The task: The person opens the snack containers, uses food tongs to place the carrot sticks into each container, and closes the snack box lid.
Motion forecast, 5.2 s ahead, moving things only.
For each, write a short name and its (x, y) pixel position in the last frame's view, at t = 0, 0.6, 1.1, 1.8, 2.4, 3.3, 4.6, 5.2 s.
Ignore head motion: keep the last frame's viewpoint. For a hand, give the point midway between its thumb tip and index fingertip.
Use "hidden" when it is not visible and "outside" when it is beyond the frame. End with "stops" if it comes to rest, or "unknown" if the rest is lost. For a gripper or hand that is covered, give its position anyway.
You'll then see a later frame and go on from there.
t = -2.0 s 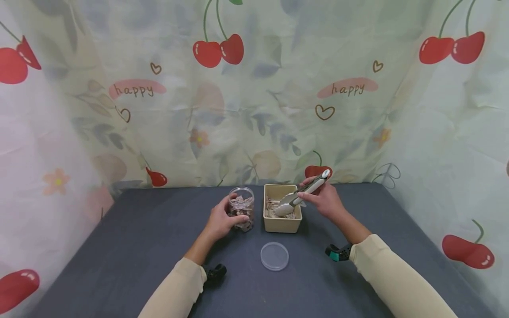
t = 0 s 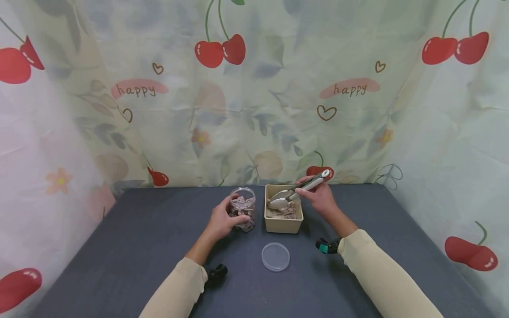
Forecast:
metal food tongs: (299, 190) (305, 176) (291, 164) (275, 172) (272, 176) (289, 169) (303, 188) (304, 187)
bunch of pale purple sticks: (277, 205) (278, 187) (258, 177) (245, 188) (243, 199) (242, 202) hidden hidden
right hand: (296, 185) (302, 172) (289, 160) (274, 167) (270, 171) (288, 163) (299, 183) (301, 183)

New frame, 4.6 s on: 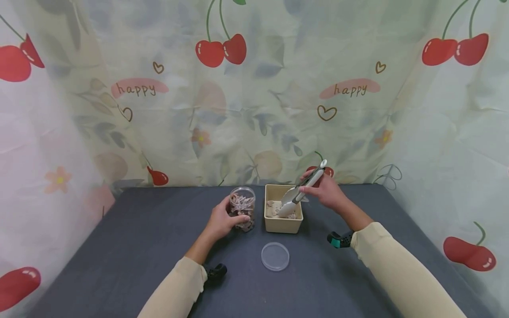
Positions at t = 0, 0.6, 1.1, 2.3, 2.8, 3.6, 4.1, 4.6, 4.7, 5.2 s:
metal food tongs: (303, 188) (304, 187) (305, 179) (274, 170) (273, 173) (294, 168) (316, 168) (339, 175) (339, 177) (341, 188)
bunch of pale purple sticks: (284, 210) (284, 206) (281, 194) (243, 187) (243, 200) (243, 200) hidden hidden hidden hidden
right hand: (299, 183) (301, 183) (301, 174) (272, 165) (273, 167) (293, 163) (315, 162) (336, 169) (338, 171) (340, 181)

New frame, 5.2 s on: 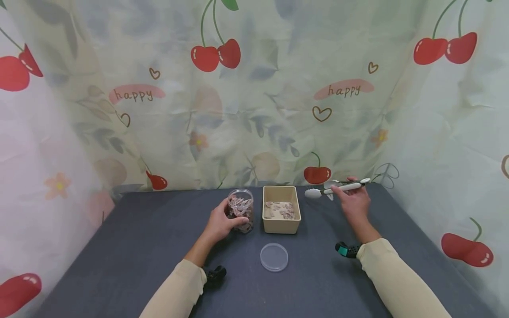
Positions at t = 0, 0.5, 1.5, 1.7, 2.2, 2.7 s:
metal food tongs: (338, 187) (340, 195) (341, 212) (338, 214) (334, 215) (335, 216)
right hand: (336, 181) (348, 186) (353, 221) (349, 225) (343, 228) (344, 232)

